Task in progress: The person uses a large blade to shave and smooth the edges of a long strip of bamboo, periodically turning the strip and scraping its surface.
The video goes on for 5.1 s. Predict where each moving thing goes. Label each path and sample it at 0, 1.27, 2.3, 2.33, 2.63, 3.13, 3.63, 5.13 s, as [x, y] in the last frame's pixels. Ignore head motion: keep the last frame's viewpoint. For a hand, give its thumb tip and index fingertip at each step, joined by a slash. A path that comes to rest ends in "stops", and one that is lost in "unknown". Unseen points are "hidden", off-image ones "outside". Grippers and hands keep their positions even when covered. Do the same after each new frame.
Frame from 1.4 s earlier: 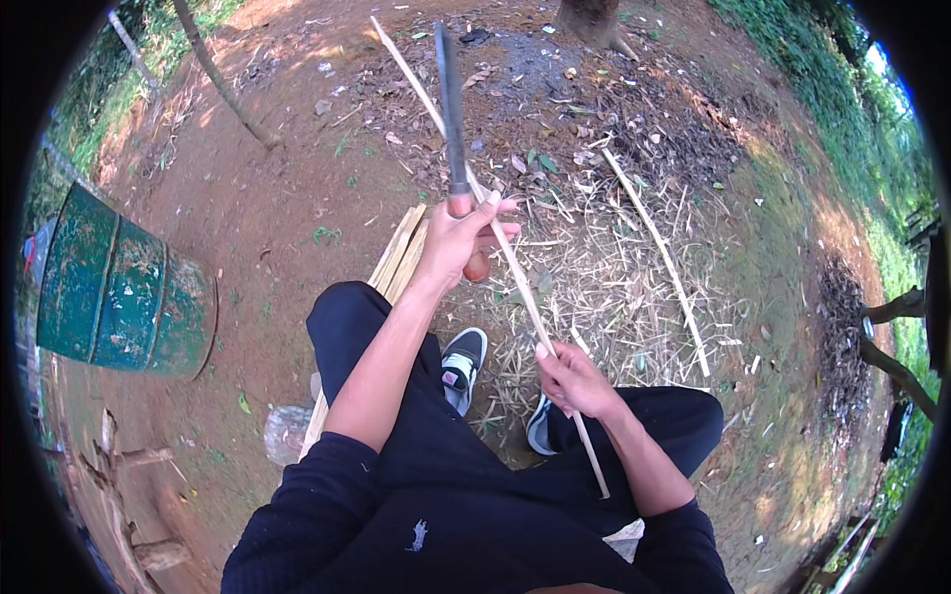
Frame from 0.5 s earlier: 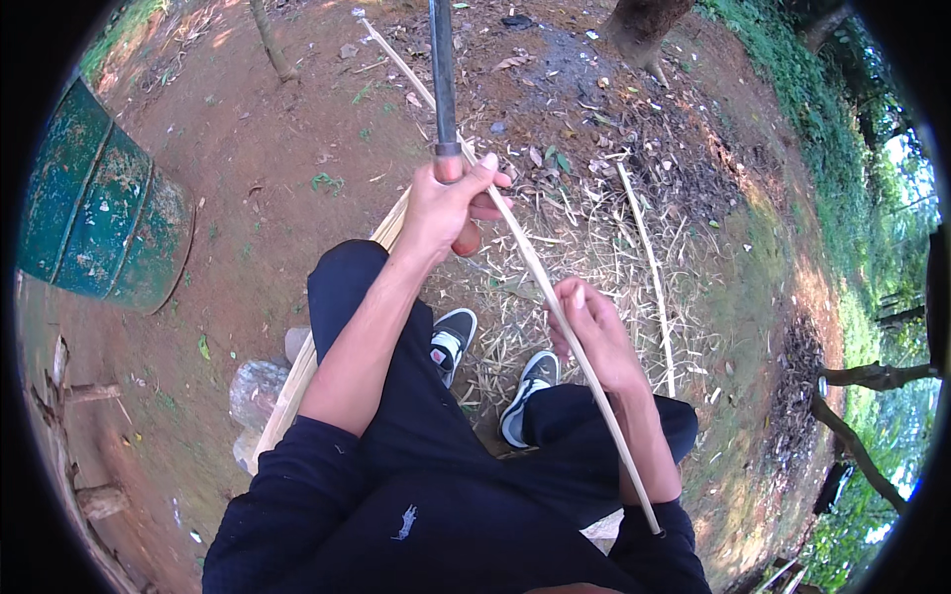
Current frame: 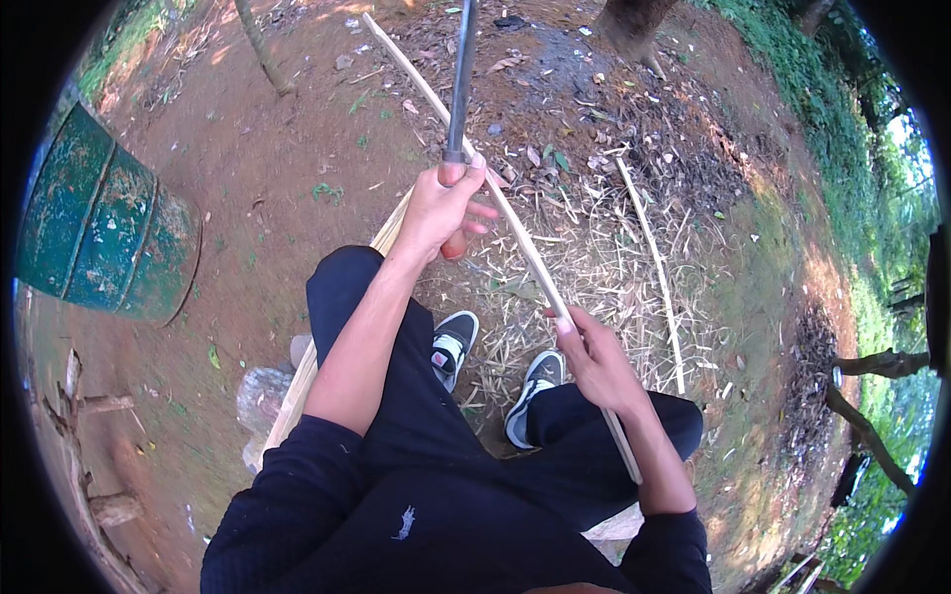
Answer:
machete with wooden handle: [456, 126] [541, 202] [576, 217] [575, 214] [578, 211] [594, 241] [579, 236] [573, 242]
long bamboo strip: [523, 241] [583, 207] [615, 192] [618, 194] [636, 205] [676, 217] [647, 278] [647, 319]
left hand: [484, 162]/[481, 185] [539, 258]/[531, 257] [567, 281]/[551, 282] [567, 279]/[550, 280] [579, 288]/[562, 288] [587, 303]/[566, 303] [540, 283]/[517, 265] [528, 277]/[517, 269]
right hand: [556, 327]/[551, 315] [647, 277]/[647, 283] [634, 251]/[629, 250] [635, 250]/[627, 248] [623, 241]/[617, 230] [616, 249]/[623, 242] [653, 279]/[652, 271] [633, 288]/[633, 287]

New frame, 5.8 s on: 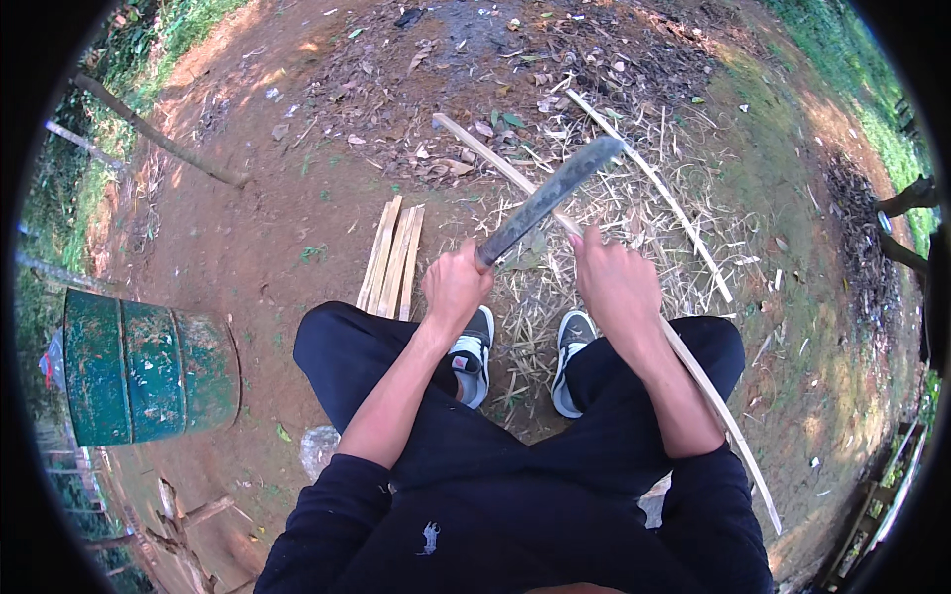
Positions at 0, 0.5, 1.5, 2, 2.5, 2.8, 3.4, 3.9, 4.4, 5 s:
machete with wooden handle: [528, 215] [504, 200] [484, 182] [475, 171] [403, 158] [526, 198] [532, 209] [460, 174] [547, 216] [532, 212]
long bamboo strip: [632, 285] [635, 283] [635, 281] [639, 269] [653, 263] [624, 242] [623, 254] [644, 269] [627, 256] [628, 261]
left hand: [485, 262]/[472, 256] [471, 256]/[460, 252] [456, 237]/[449, 235] [451, 228]/[442, 225] [415, 219]/[409, 226] [489, 254]/[477, 255] [487, 262]/[476, 256] [441, 228]/[432, 228] [499, 267]/[488, 260] [487, 263]/[477, 260]
right hand: [579, 240]/[599, 253] [574, 245]/[596, 251] [586, 242]/[604, 252] [600, 238]/[611, 244] [615, 234]/[630, 237] [595, 233]/[611, 223] [587, 236]/[606, 241] [595, 242]/[613, 249] [591, 230]/[607, 242] [586, 236]/[599, 239]

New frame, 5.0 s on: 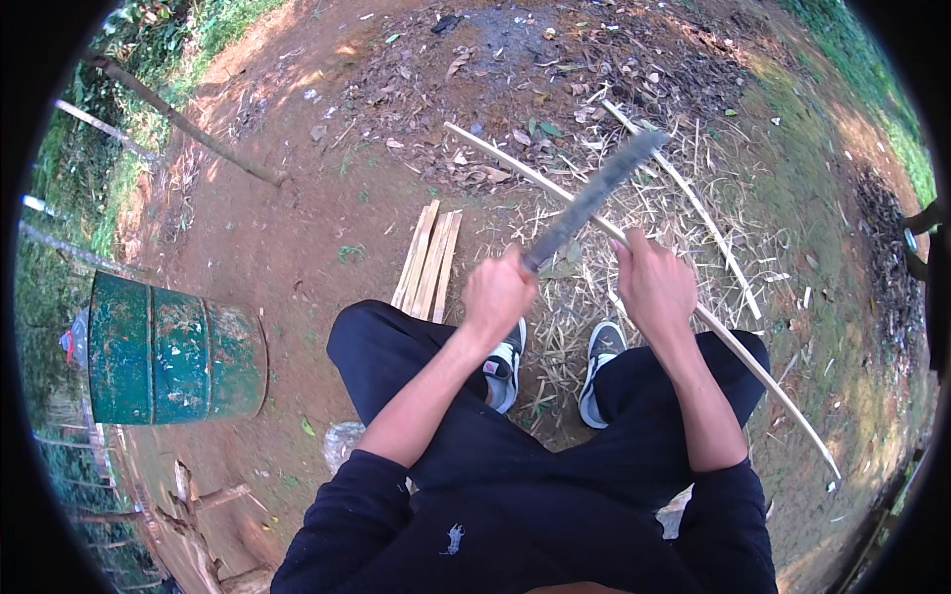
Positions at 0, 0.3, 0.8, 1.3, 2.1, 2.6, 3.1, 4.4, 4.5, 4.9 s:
machete with wooden handle: [569, 221] [589, 232] [587, 226] [509, 180] [528, 192] [505, 176] [447, 171] [526, 194] [489, 183] [576, 217]
long bamboo strip: [661, 273] [659, 271] [657, 270] [671, 277] [673, 257] [689, 269] [704, 240] [685, 298] [700, 304] [664, 268]
left hand: [523, 270]/[514, 267] [538, 277]/[528, 267] [533, 266]/[524, 256] [495, 237]/[486, 239] [494, 244]/[485, 244] [475, 226]/[468, 226] [442, 218]/[437, 228] [498, 242]/[487, 241] [472, 229]/[463, 232] [523, 262]/[513, 265]
right hand: [621, 246]/[634, 250] [622, 247]/[634, 253] [625, 243]/[638, 254] [627, 250]/[643, 259] [648, 242]/[660, 249] [650, 244]/[664, 252] [684, 229]/[693, 238] [634, 260]/[649, 271] [640, 264]/[655, 275] [636, 245]/[645, 250]

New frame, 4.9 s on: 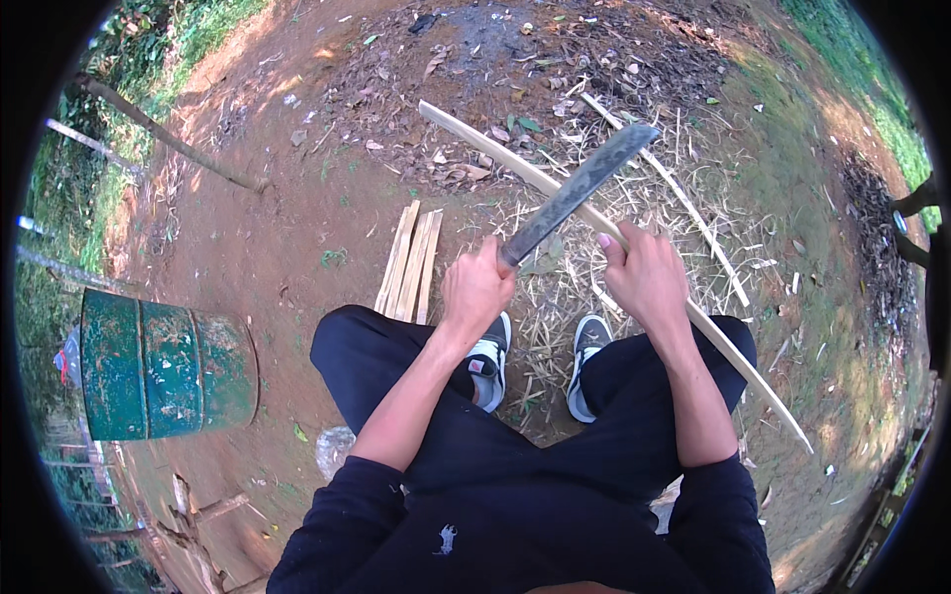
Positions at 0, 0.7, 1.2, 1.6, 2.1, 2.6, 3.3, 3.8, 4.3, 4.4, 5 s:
machete with wooden handle: [551, 212] [517, 197] [552, 211] [461, 179] [438, 181] [446, 163] [529, 204] [524, 199] [536, 202] [538, 201] [486, 176]
long bamboo strip: [642, 260] [652, 276] [657, 288] [668, 302] [677, 302] [654, 260] [645, 288] [643, 290] [645, 296] [647, 298] [650, 324]
left hand: [500, 260]/[490, 263] [491, 252]/[488, 253] [508, 251]/[504, 249] [448, 227]/[443, 230] [435, 227]/[428, 230] [465, 236]/[458, 247] [493, 251]/[490, 253] [498, 248]/[495, 253] [500, 246]/[499, 245] [501, 246]/[500, 244] [462, 225]/[460, 226]
right hand: [612, 238]/[622, 242] [608, 248]/[621, 255] [606, 252]/[623, 263] [604, 272]/[617, 277] [622, 268]/[635, 274] [615, 226]/[628, 240] [593, 254]/[596, 248] [587, 242]/[596, 246] [592, 250]/[606, 256] [596, 253]/[607, 258] [615, 294]/[613, 276]

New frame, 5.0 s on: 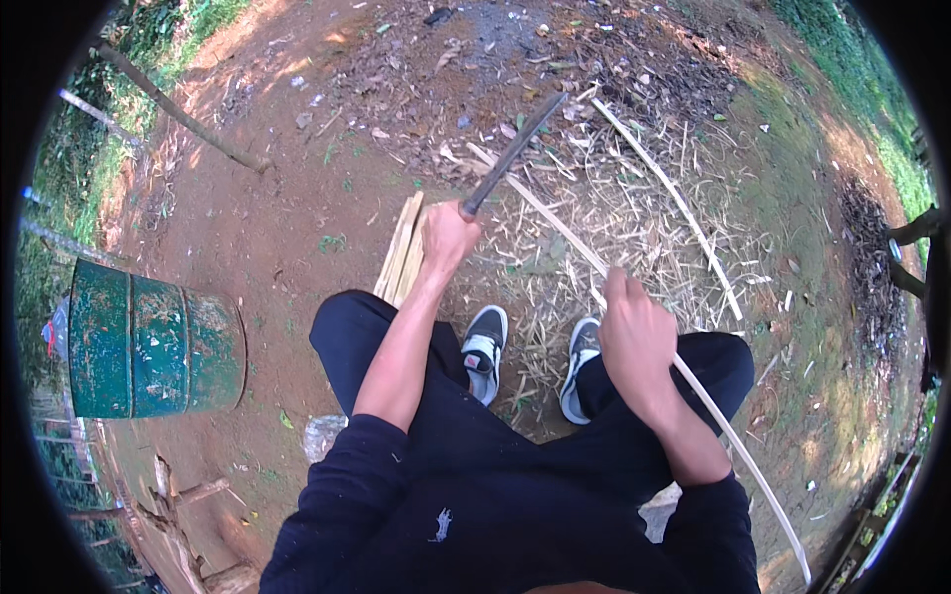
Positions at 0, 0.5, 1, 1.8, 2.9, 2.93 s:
machete with wooden handle: [498, 172] [575, 205] [453, 161] [517, 166] [481, 58] [489, 62]
long bamboo strip: [654, 330] [642, 286] [677, 290] [568, 212] [521, 206] [522, 208]
left hand: [471, 219]/[467, 220] [529, 249]/[525, 242] [440, 209]/[436, 217] [542, 216]/[552, 202] [536, 104]/[538, 79] [540, 106]/[541, 82]
right hand: [622, 297]/[622, 280] [604, 260]/[603, 245] [662, 282]/[660, 263] [593, 226]/[560, 193] [526, 148]/[516, 120] [528, 149]/[519, 122]

